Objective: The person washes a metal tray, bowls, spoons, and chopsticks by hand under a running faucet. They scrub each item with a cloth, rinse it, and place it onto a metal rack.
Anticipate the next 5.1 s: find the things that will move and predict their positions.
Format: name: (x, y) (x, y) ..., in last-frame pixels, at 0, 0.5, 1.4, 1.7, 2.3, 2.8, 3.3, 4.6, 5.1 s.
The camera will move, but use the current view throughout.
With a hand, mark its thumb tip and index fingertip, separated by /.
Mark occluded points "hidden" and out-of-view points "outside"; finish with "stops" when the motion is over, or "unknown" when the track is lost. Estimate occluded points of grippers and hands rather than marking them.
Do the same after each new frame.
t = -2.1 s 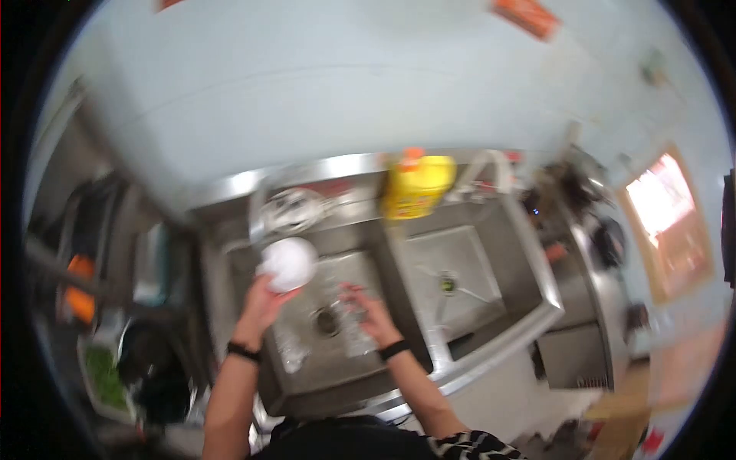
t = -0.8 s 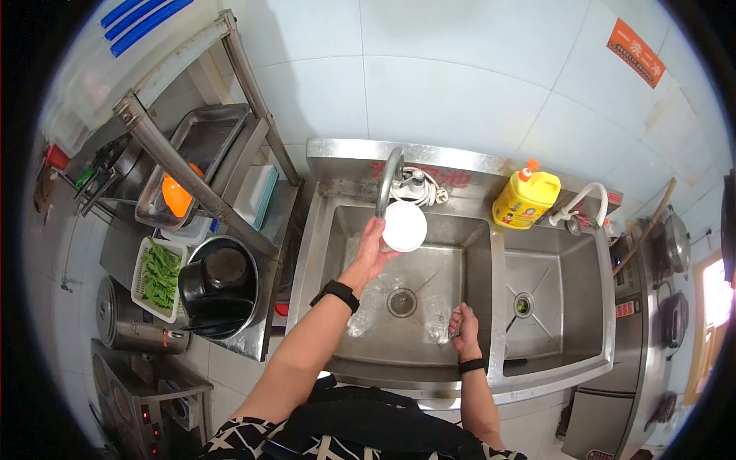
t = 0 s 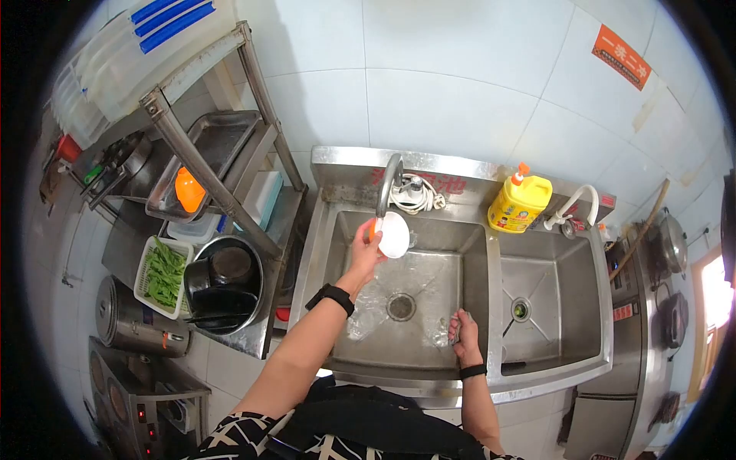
orange bowl with white inside: (391, 236) (398, 251) (401, 240) (386, 247) (223, 231) (163, 185) (167, 196) stops
orange bowl with white inside: hidden hidden hidden hidden hidden hidden hidden (528, 298) (392, 265)
gray scrubbing cloth: (455, 329) (402, 249) (432, 308) (424, 318) (428, 332) (425, 357) (522, 344) (536, 320) (425, 275)
left hand: (381, 231)/(376, 222) (390, 246)/(388, 234) (378, 231)/(381, 225) (381, 247)/(377, 231) (208, 274)/(196, 250) (156, 204)/(144, 182) (155, 208)/(155, 196) (365, 316)/(371, 314) (389, 295)/(400, 275)
right hand: (461, 311)/(456, 316) (407, 237)/(405, 233) (435, 291)/(431, 302) (425, 298)/(422, 307) (430, 313)/(425, 323) (435, 338)/(429, 348) (524, 332)/(523, 331) (540, 306)/(541, 310) (412, 261)/(419, 266)

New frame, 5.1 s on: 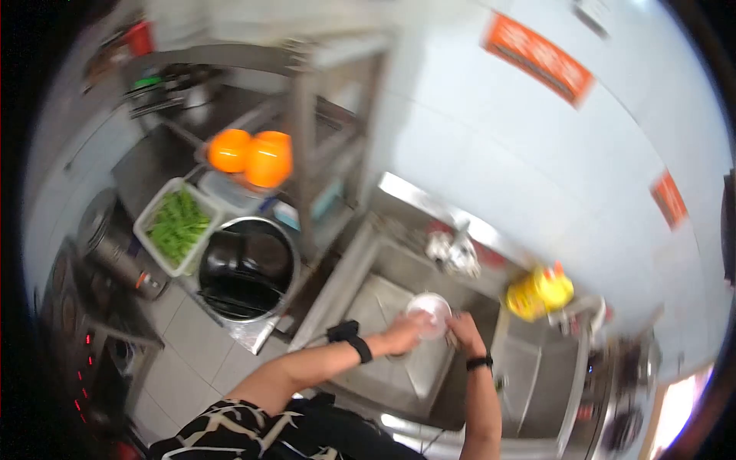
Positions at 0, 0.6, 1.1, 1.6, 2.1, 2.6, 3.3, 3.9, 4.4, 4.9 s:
orange bowl with white inside: (428, 315) (414, 304) (422, 293) (425, 299) (422, 304) (416, 287) (420, 295) (419, 303) (428, 290) (418, 307)
gray scrubbing cloth: (452, 333) hidden hidden hidden (429, 301) (430, 305) (431, 309) (439, 292) (434, 305) (425, 300)
left hand: (416, 341)/(433, 327) (413, 309)/(418, 298) (416, 300)/(423, 291) (416, 297)/(422, 289) (412, 299)/(417, 299) (415, 299)/(416, 271) (407, 298)/(415, 280) (411, 311)/(416, 308) (403, 283)/(412, 293) (412, 295)/(411, 297)
right hand: (446, 318)/(449, 324) (426, 287)/(423, 280) (437, 289)/(428, 282) (449, 290)/(433, 286) (422, 304)/(423, 297) (423, 291)/(415, 292) (422, 303)/(421, 301) (428, 291)/(436, 277) (449, 289)/(442, 289) (424, 299)/(433, 292)

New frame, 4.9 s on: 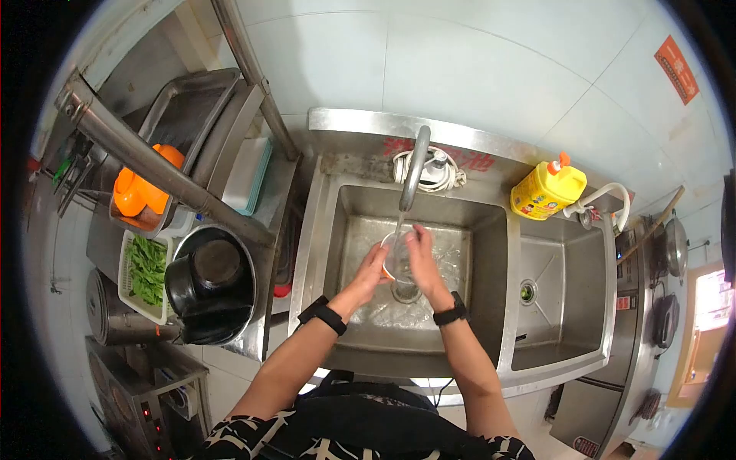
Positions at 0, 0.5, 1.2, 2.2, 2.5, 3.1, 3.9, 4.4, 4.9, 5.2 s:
orange bowl with white inside: (398, 256) (396, 251) (387, 245) (383, 264) (401, 232) (125, 274) (129, 189) stops
gray scrubbing cloth: (403, 247) (404, 258) (407, 272) (435, 351) (460, 359) (468, 366) (560, 353) hidden hidden hidden
left hand: (385, 246)/(389, 244) (377, 234)/(385, 227) (363, 236)/(375, 234) (367, 266)/(360, 252) (389, 236)/(378, 229) (139, 313)/(120, 303) (114, 200)/(106, 182) (294, 288)/(289, 276) (382, 308)/(380, 300) (393, 312)/(390, 305)
right hand: (400, 248)/(410, 232) (398, 282)/(388, 271) (418, 251)/(401, 244) (444, 327)/(443, 331) (470, 339)/(468, 341) (478, 349)/(468, 354) (560, 346)/(558, 345) (515, 323)/(517, 324) (492, 321)/(496, 321) (494, 319)/(497, 319)

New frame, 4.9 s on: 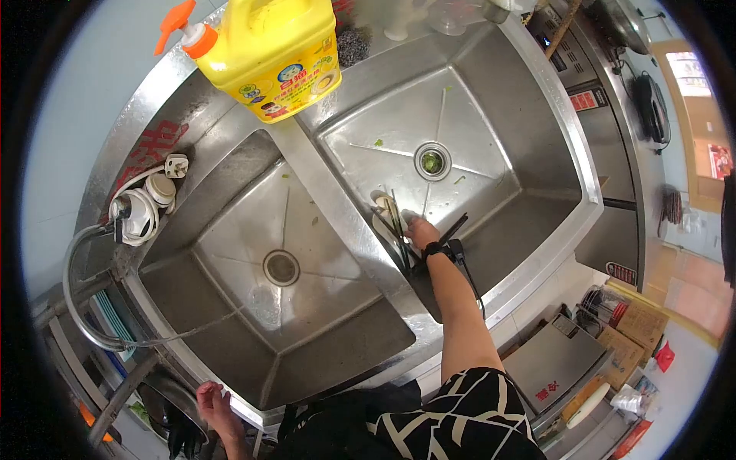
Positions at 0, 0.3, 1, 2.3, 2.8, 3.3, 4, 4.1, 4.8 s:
orange bowl with white inside: (101, 430) (101, 430) (101, 430) (101, 430) (101, 430) (101, 430) (98, 416) (95, 412) (93, 406)
stack of orange bowls: (94, 415) (94, 415) (94, 415) (94, 415) (96, 416) (69, 365) (63, 359) stops
gray scrubbing cloth: hidden hidden hidden (160, 306) (187, 320) (206, 315) (189, 305) (189, 306) (164, 332)
pair of white soup spoons: (389, 212) (394, 211) (353, 222) (182, 311) (223, 315) (242, 316) (217, 303) (218, 304) (196, 343)
left hand: (217, 390)/(210, 385) (225, 389)/(220, 382) (234, 384)/(231, 372) (185, 368)/(185, 353) unknown
right hand: (403, 232)/(411, 227) (400, 235)/(408, 227) (348, 273)/(349, 269) (150, 301)/(151, 298) (173, 311)/(176, 313) (194, 304)/(195, 308) (178, 295)/(177, 298) (177, 295)/(176, 299) (165, 337)/(156, 317)

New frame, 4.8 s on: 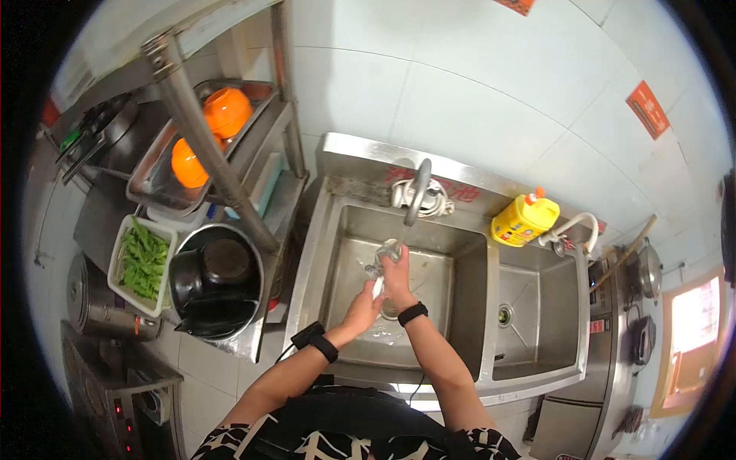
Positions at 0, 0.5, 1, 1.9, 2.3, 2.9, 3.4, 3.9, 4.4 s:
gray scrubbing cloth: (389, 252) (386, 254) (379, 250) (389, 260) (397, 289) (414, 283) (422, 279) (403, 247) hidden
pair of white soup spoons: (379, 279) (401, 241) (376, 230) (383, 245) (384, 250) (383, 255) (380, 257) (392, 243) (395, 257)
left hand: (383, 295)/(376, 283) (380, 257)/(384, 266) (363, 257)/(360, 255) (393, 242)/(394, 244) (385, 226)/(393, 225) (387, 245)/(390, 242) (389, 248)/(390, 247) (385, 270)/(382, 265) (391, 263)/(396, 283)
right hand: (387, 254)/(396, 241) (399, 249)/(399, 240) (379, 253)/(391, 245) (386, 263)/(381, 259) (397, 285)/(386, 284) (411, 283)/(407, 282) (416, 281)/(413, 269) (392, 247)/(404, 236) (412, 235)/(399, 232)

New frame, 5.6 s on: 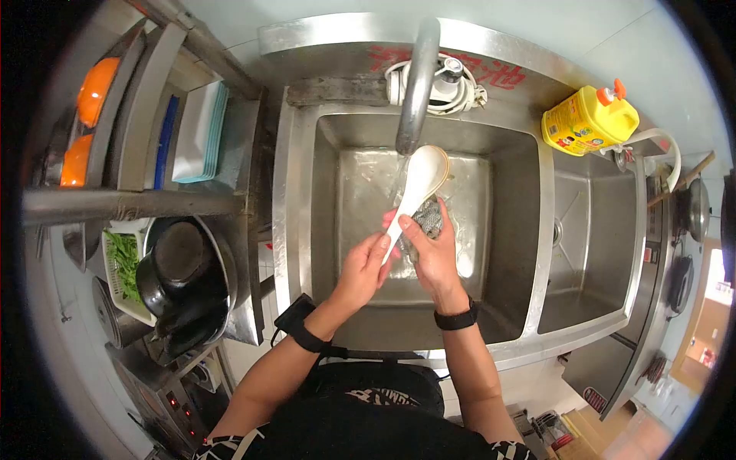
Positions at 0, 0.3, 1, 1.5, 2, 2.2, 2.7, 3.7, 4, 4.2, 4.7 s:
gray scrubbing cloth: (425, 221) (436, 214) (432, 211) (447, 232) (453, 280) (470, 331) (461, 350) hidden hidden hidden hidden
pair of white soup spoons: (414, 193) (423, 188) (416, 183) (418, 163) (381, 262) (306, 313) hidden hidden hidden hidden hidden
white soup spoon: hidden hidden hidden hidden (527, 247) (527, 247) (527, 247) (527, 247) (525, 246) (533, 241) (508, 252)
left hand: (387, 239)/(395, 253) (402, 237)/(408, 246) (386, 218)/(406, 218) (399, 214)/(410, 203) (339, 306)/(349, 274) (273, 359)/(267, 334) (64, 318)/(43, 300) (102, 318)/(100, 308) (310, 327)/(303, 315) (321, 322)/(319, 311) (359, 316)/(361, 309)
right hand: (406, 218)/(413, 200) (417, 210)/(425, 196) (418, 199)/(420, 188) (434, 230)/(435, 218) (444, 293)/(444, 279) (460, 331)/(458, 319) (454, 344)/(457, 333) (535, 260)/(536, 260) (517, 263)/(521, 263) (530, 260)/(532, 258) (498, 273)/(502, 275)

